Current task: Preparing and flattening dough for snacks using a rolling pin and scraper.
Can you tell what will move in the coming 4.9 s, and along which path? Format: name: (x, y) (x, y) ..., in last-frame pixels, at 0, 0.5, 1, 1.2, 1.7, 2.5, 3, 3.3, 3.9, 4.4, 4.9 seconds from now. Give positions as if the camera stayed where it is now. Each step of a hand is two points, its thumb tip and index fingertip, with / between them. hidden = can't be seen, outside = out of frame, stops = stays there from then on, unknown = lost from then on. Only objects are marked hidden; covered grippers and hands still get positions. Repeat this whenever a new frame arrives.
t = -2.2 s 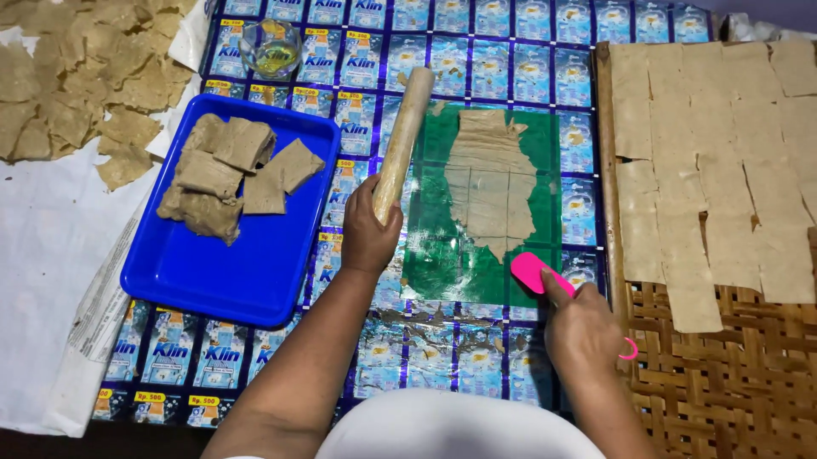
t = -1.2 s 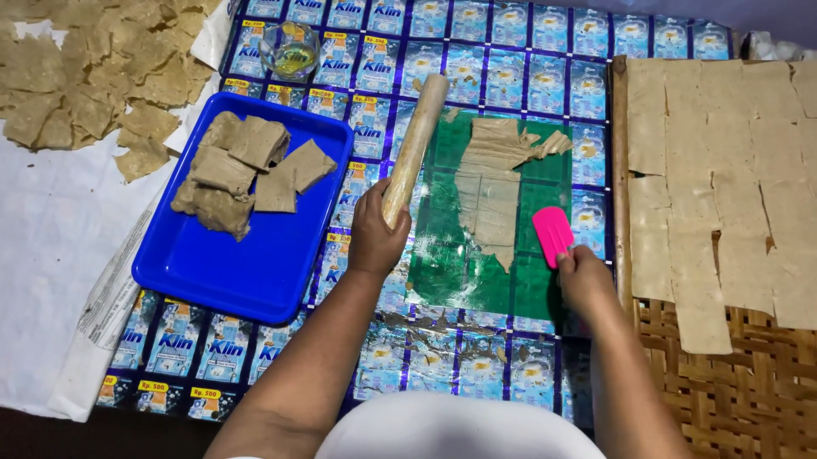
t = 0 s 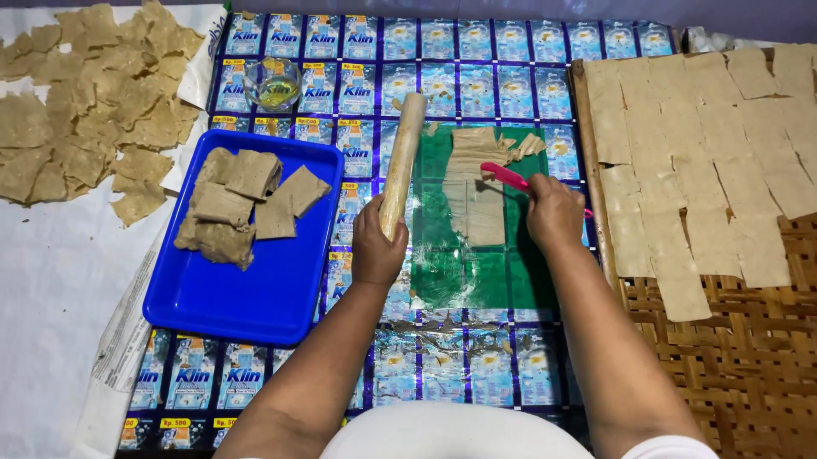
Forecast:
pink plastic spatula: (531, 187) (510, 177) (521, 147) (536, 155) (522, 208) (540, 240) (551, 255) stops
cut rectangular dough piece: (485, 213) (485, 213) (485, 213) (485, 213) (486, 207) (475, 220) (472, 238) (586, 253) (777, 345) (745, 324) (762, 318)
left hand: (398, 221)/(384, 197) (400, 220)/(385, 196) (402, 218)/(387, 194) (401, 219)/(386, 194) (451, 213)/(453, 190) (427, 197)/(457, 205) (458, 215)/(464, 228) (573, 227)/(561, 258) (778, 311)/(757, 327) (728, 298)/(735, 287) (746, 276)/(752, 255)
right hand: (533, 198)/(529, 188) (517, 184)/(512, 182) (522, 157)/(518, 153) (532, 155)/(529, 152) (520, 202)/(523, 207) (533, 259)/(546, 228) (602, 341)/(612, 320) (661, 376)/(674, 353) (659, 386)/(666, 367) stops

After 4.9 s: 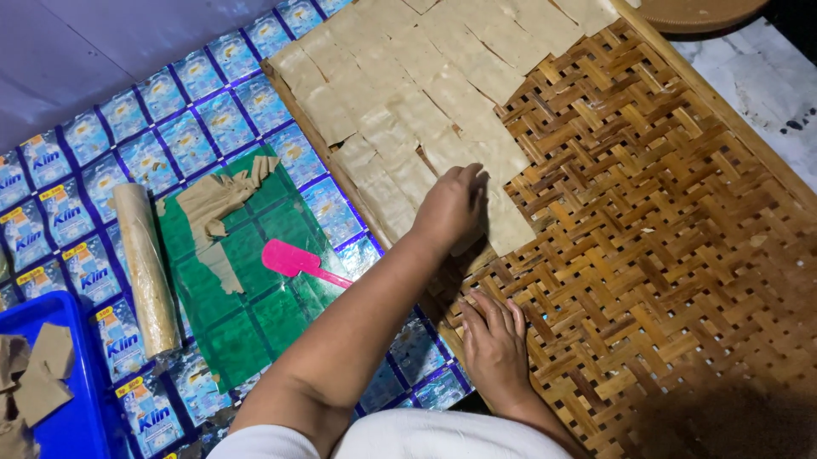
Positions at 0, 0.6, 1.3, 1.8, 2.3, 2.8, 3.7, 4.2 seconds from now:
wooden rolling pin: (146, 270) (146, 270) (146, 270) (146, 270) (146, 270) (146, 270) (146, 270) (124, 257)
pink plastic spatula: (308, 266) (308, 266) (316, 270) (262, 308) (264, 249) (278, 192) (277, 221) (268, 325)
large dough sheet: (217, 204) (217, 204) (217, 204) (217, 204) (209, 202) (214, 200) (223, 223) (203, 231)
cut rectangular dough piece: (506, 222) (493, 237) stops
left hand: (478, 191)/(477, 167) (227, 301)/(209, 281) (180, 345)/(158, 331) (175, 350)/(155, 333) (167, 351)/(158, 331) (184, 238)/(159, 210) (216, 244)/(216, 239) (141, 313)/(103, 301)
right hand: (469, 328)/(463, 302) (392, 314)/(378, 300) (327, 284)/(319, 272) (280, 317)/(250, 314) (259, 253)/(258, 253) (272, 198)/(273, 198) (287, 233)/(272, 220) (257, 332)/(248, 307)

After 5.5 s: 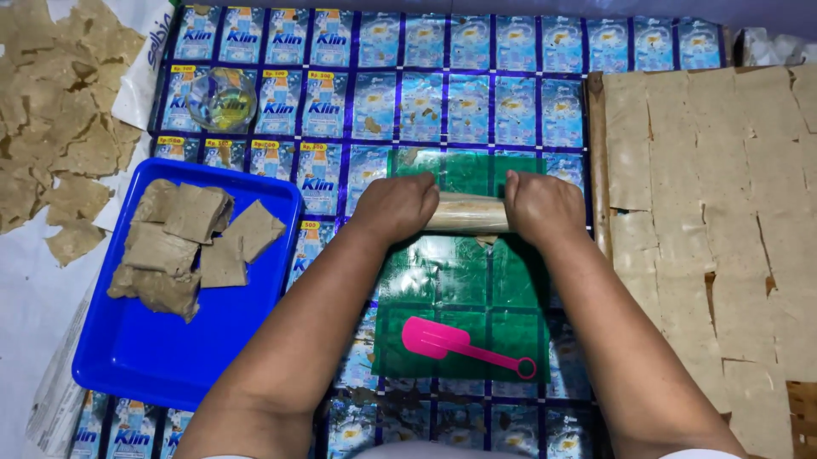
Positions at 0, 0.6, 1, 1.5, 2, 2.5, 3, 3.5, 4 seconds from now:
wooden rolling pin: (468, 213) (468, 210) (472, 222) (472, 235) (468, 224) (459, 261) (460, 248) (467, 225) (462, 261)
large dough sheet: (472, 222) (468, 221) (471, 214) (476, 220) (466, 226) (463, 238) (466, 236) stops
left hand: (438, 190)/(424, 196) (429, 187)/(430, 153) (434, 199)/(431, 164) (441, 228)/(433, 196) (429, 201)/(422, 163) (426, 270)/(416, 235) (429, 240)/(418, 213) (420, 200)/(416, 165) (431, 281)/(421, 241)
right hand: (511, 176)/(522, 200) (509, 179)/(514, 149) (505, 187)/(518, 159) (505, 223)/(528, 190) (496, 192)/(513, 162) (488, 266)/(512, 226) (491, 243)/(517, 209) (495, 186)/(515, 160) (491, 275)/(512, 232)

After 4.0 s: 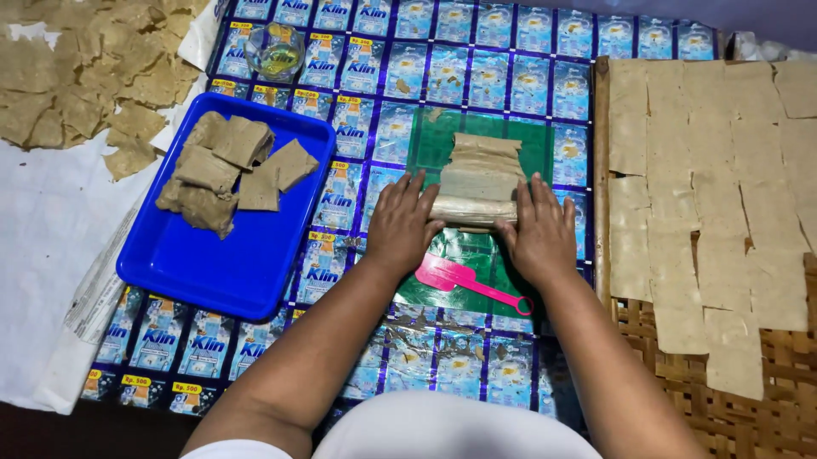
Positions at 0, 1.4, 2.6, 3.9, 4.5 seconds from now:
wooden rolling pin: (472, 212) (473, 209) (474, 225) (471, 215) (476, 230)
left hand: (442, 224)/(436, 186) (446, 186)/(433, 166) (445, 230)/(432, 191) (435, 220)/(431, 186) (448, 239)/(433, 203)
right hand: (499, 223)/(522, 183) (501, 198)/(523, 170) (498, 234)/(529, 195) (498, 226)/(522, 187) (500, 248)/(528, 209)

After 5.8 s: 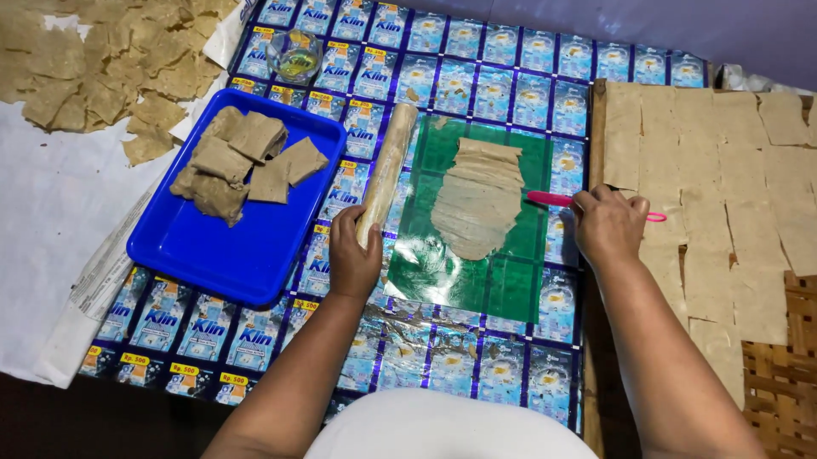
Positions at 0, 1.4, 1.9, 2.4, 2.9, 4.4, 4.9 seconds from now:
pink plastic spatula: (590, 207) (518, 189) (565, 252) (522, 245) (538, 263) (506, 249) (504, 262)
right hand: (576, 208)/(577, 206) (506, 196)/(507, 193) (553, 256)/(552, 259) (513, 252)/(511, 252) (527, 265)/(537, 270) (502, 240)/(512, 240) (497, 251)/(507, 252)

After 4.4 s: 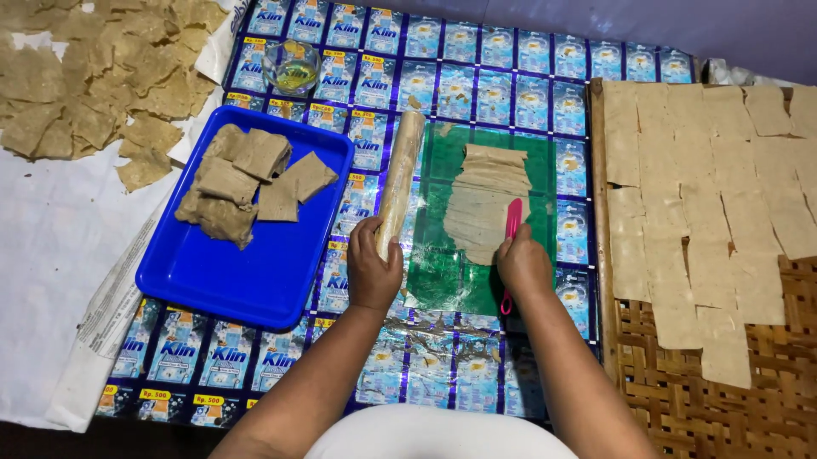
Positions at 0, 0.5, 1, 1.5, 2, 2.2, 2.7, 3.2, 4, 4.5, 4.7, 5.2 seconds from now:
pink plastic spatula: (511, 249) (510, 262) (475, 304) (472, 280) (476, 238) (482, 227) (551, 287) (559, 186) (542, 280) (473, 295) (508, 269) (538, 230)
small dough scrap: hidden hidden hidden hidden hidden hidden hidden hidden (480, 250) (430, 276) (447, 268) (447, 268)
left hand: (392, 238)/(382, 222) (393, 239)/(383, 223) (393, 242)/(383, 226) (394, 240)/(384, 223) (395, 236)/(384, 218) (395, 236)/(385, 216) (393, 235)/(384, 218) (392, 235)/(383, 217) (391, 230)/(382, 212) (392, 236)/(382, 218) (426, 264)/(433, 247) (443, 244)/(447, 211)
right hand: (509, 241)/(518, 240) (506, 252)/(515, 253) (471, 298)/(480, 295) (470, 270)/(480, 269) (475, 227)/(484, 228) (480, 217)/(489, 216) (543, 294)/(538, 272) (545, 176)/(532, 173) (533, 275)/(530, 289) (492, 312)/(478, 301) (514, 286)/(508, 274) (536, 226)/(540, 236)

